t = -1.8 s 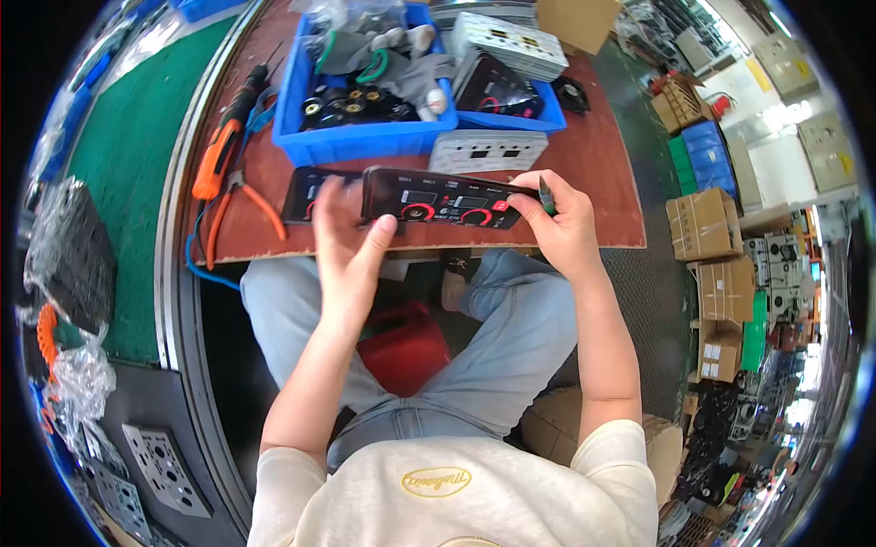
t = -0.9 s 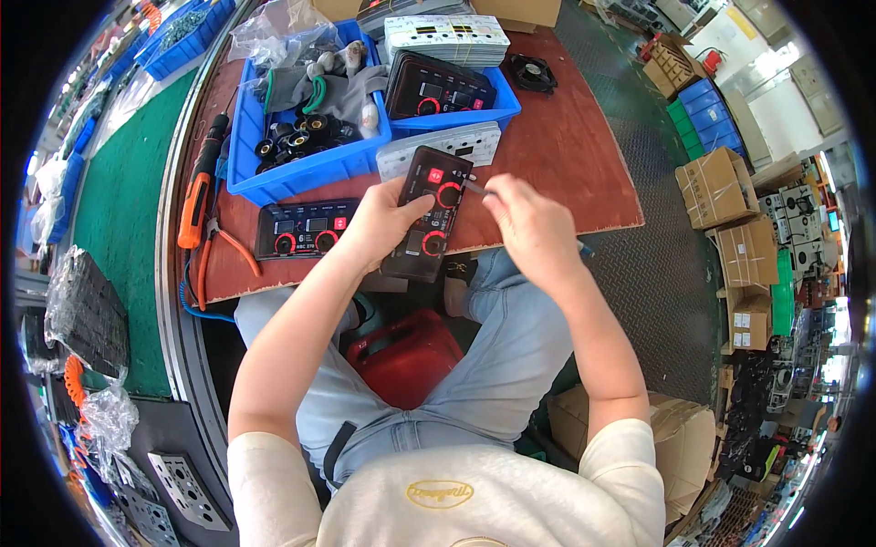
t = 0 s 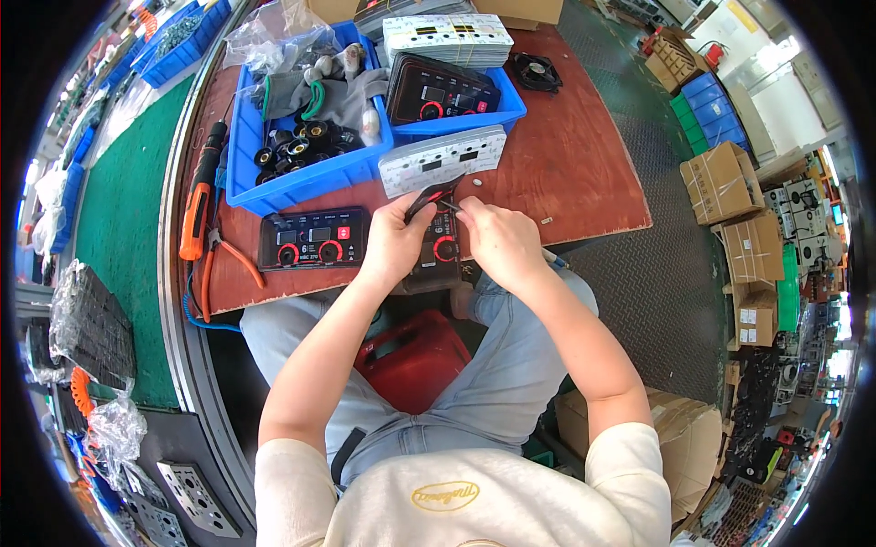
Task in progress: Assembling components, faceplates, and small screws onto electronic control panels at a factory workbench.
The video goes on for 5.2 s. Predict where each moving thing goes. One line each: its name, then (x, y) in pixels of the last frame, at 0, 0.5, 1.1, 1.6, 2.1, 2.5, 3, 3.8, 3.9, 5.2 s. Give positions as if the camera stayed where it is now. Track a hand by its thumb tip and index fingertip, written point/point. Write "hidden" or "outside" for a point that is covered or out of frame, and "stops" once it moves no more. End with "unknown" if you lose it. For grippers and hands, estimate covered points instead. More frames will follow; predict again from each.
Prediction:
green-handled craft knife: (501, 232) (504, 248) (487, 224) (492, 202) (502, 189) (489, 199) (493, 180) (488, 185) (489, 185) (489, 220)
black faceplate with red dials: (434, 230) (440, 239) (421, 242) (323, 238) (312, 245) stops
black faceplate with red dials: (442, 160) (442, 160) (442, 160) (442, 160) (442, 160) (442, 160) (439, 163) (437, 166) (438, 166) (401, 246)
left hand: (433, 209)/(439, 201) (439, 212)/(442, 195) (410, 202)/(422, 193) (343, 217)/(343, 206) (337, 243)/(348, 217) (343, 231)/(357, 195) (391, 191)/(394, 160) (392, 194)/(393, 166) (392, 195)/(394, 166) (397, 256)/(414, 231)
right hand: (464, 216)/(469, 212) (456, 223)/(462, 218) (455, 221)/(444, 196) (476, 200)/(481, 197) (491, 187)/(486, 176) (471, 194)/(459, 183) (470, 173)/(452, 150) (459, 171)/(451, 154) (460, 171)/(452, 155) (444, 226)/(463, 203)

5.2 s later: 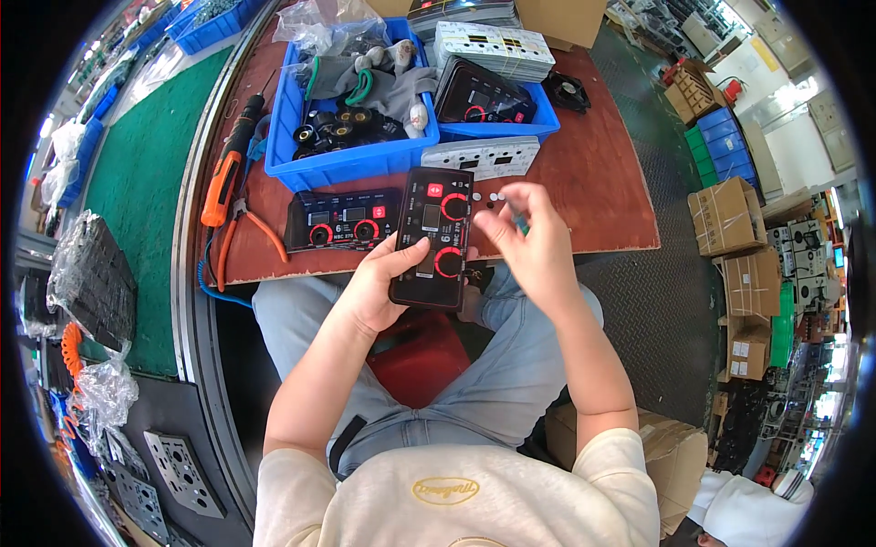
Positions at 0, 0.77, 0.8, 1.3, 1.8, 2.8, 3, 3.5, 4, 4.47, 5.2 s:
green-handled craft knife: (520, 222) (525, 226) (525, 226) (524, 230) (526, 218) (527, 219) (522, 223) (530, 233) (534, 238) (540, 218) (523, 204)
black faceplate with red dials: (434, 237) (443, 219) (445, 220) (453, 223) (463, 232) (467, 190) (452, 179) (458, 176) (482, 179) (450, 180) (400, 155)
left hand: (432, 244)/(448, 224) (450, 214)/(455, 208) (451, 214)/(456, 208) (452, 217)/(456, 210) (467, 220)/(468, 210) (459, 208)/(465, 203) (453, 207)/(460, 201) (449, 202)/(458, 205) (460, 202)/(468, 195) (442, 199)/(454, 194) (400, 174)/(410, 167)
right hand: (479, 222)/(497, 203) (487, 215)/(501, 209) (487, 216)/(498, 209) (480, 213)/(488, 209) (486, 220)/(479, 216) (482, 205)/(483, 211) (482, 213)/(496, 213) (486, 215)/(493, 210) (477, 209)/(488, 212) (497, 213)/(491, 194) (495, 199)/(500, 195)

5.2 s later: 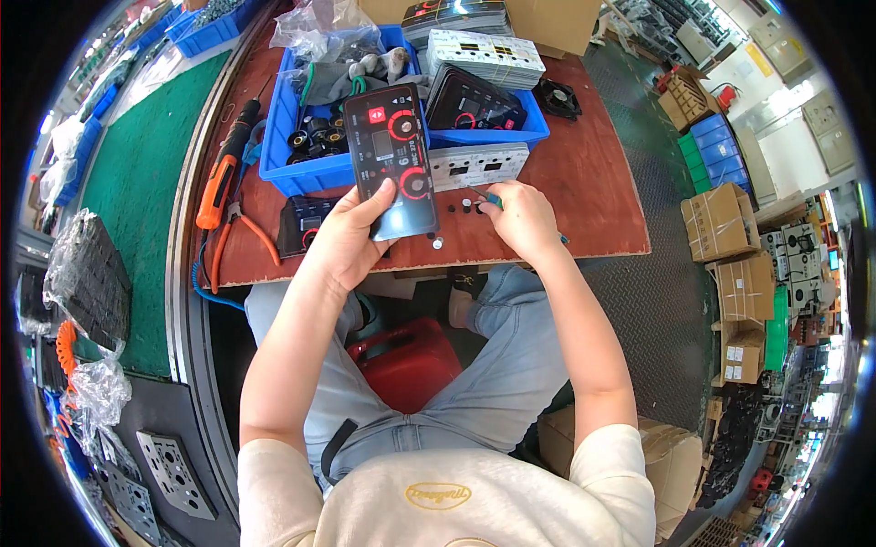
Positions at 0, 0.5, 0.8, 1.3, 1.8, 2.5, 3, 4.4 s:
green-handled craft knife: (512, 211) (497, 235) (490, 236) (515, 207) (488, 223) (503, 189) (503, 191) (540, 277)
black faceplate with red dials: (390, 161) (418, 154) (417, 148) (337, 230) (338, 226) (332, 218) stops
black faceplate with red dials: (468, 165) (468, 165) (468, 165) (468, 165) (468, 165) (451, 167) (455, 167) (497, 282)
left hand: (390, 181)/(400, 174) (417, 168)/(433, 161) (408, 163)/(427, 150) (325, 237)/(334, 208) (319, 240)/(326, 190) (368, 225)/(369, 191) (416, 190)/(427, 159) (492, 313)/(487, 241)
right hand: (484, 205)/(489, 201) (448, 241)/(455, 222) (452, 226)/(454, 221) (487, 210)/(489, 207) (460, 220)/(465, 211) (475, 174)/(474, 156) (479, 182)/(473, 166) (495, 261)/(501, 250)

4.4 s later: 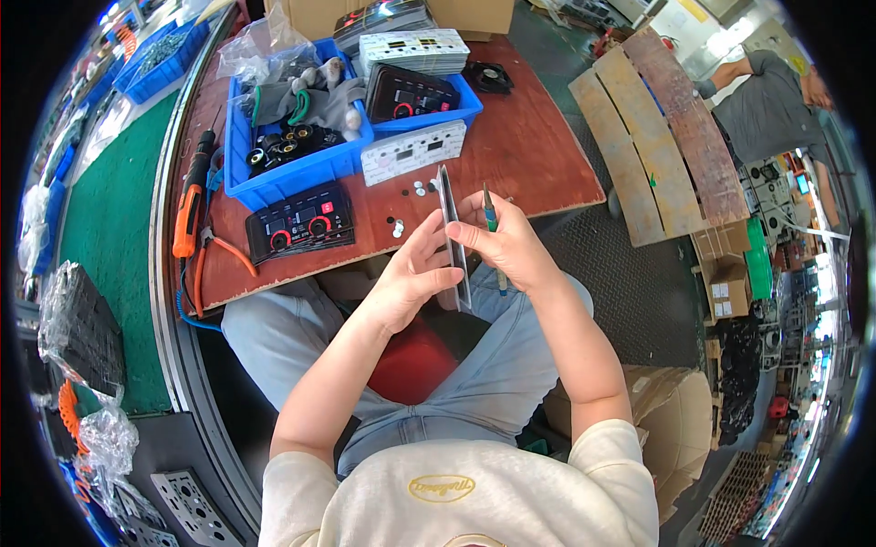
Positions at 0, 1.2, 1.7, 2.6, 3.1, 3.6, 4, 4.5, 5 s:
green-handled craft knife: (494, 232) (549, 189) (478, 200) (480, 199) (481, 204) (487, 210) (483, 212) (484, 202) (469, 191)
black faceplate with red dials: (452, 239) (412, 240) (405, 246) (402, 195) (420, 197) (430, 189) (430, 187) (431, 187) (415, 177)
black faceplate with red dials: (457, 238) (528, 185) (512, 174) stops
left hand: (457, 275)/(441, 215) (397, 268)/(417, 211) (377, 279)/(433, 222) (401, 202)/(406, 194) (404, 196)/(413, 184) (404, 195)/(411, 171) (399, 201)/(410, 167) (412, 197)/(414, 166) (404, 182)/(408, 175)
right hand: (449, 226)/(454, 217) (525, 177)/(529, 163) (436, 183)/(430, 183) (437, 195)/(439, 188) (436, 194)/(439, 189) (438, 198)/(441, 189) (432, 196)/(436, 197) (438, 184)/(444, 188) (433, 186)/(433, 193)

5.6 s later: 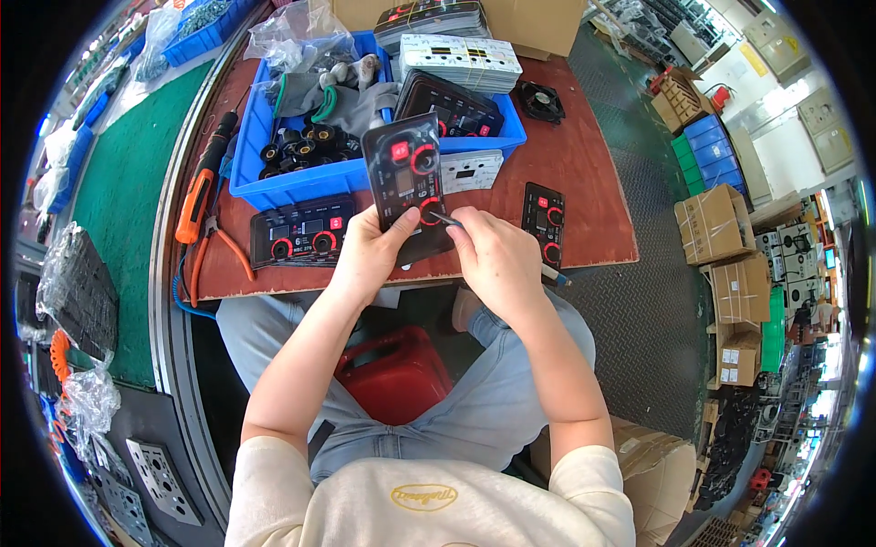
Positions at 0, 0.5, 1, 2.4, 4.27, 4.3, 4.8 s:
green-handled craft knife: (504, 250) (503, 258) (499, 236) (485, 215) (515, 194) (519, 193) (530, 199)
black faceplate with red dials: (408, 189) (456, 189) (433, 197) (347, 210) (307, 241) stops
black faceplate with red dials: (460, 171) (460, 171) (460, 171) (460, 171) (449, 188) (452, 187) (465, 174)
left hand: (416, 211)/(424, 208) (438, 219)/(447, 210) (425, 207)/(437, 202) (335, 230)/(345, 201) (401, 198)/(406, 161) (403, 200)/(407, 162) (445, 208)/(436, 153)
right hand: (455, 230)/(462, 227) (454, 231)/(461, 227) (465, 226)/(452, 217) (461, 214)/(463, 209) (493, 188)/(494, 175) (496, 187)/(498, 173) (507, 191)/(508, 178)

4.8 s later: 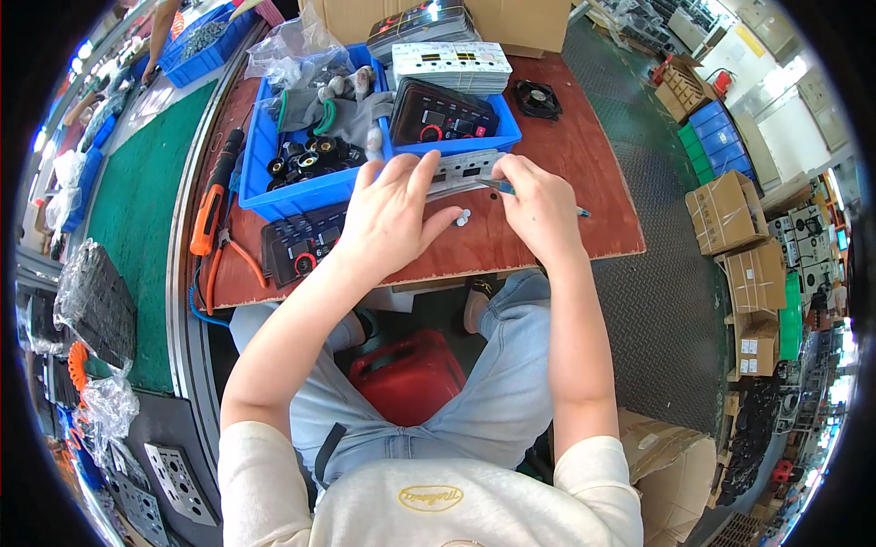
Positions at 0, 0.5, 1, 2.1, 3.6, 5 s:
green-handled craft knife: (531, 196) (553, 218) (513, 253) (512, 232) (512, 255) (505, 247)
black faceplate with red dials: (458, 174) (454, 190) (423, 236) (430, 259) (415, 238) (423, 197)
left hand: (447, 209)/(435, 156) (426, 265)/(387, 201) (427, 275)/(393, 210) (446, 262)/(446, 259) (419, 223)/(425, 219) (421, 230)/(429, 221)
right hand: (508, 189)/(507, 176) (502, 211)/(509, 207) (467, 233)/(454, 221) (471, 227)/(485, 200) (459, 230)/(466, 226) (456, 235)/(461, 230)

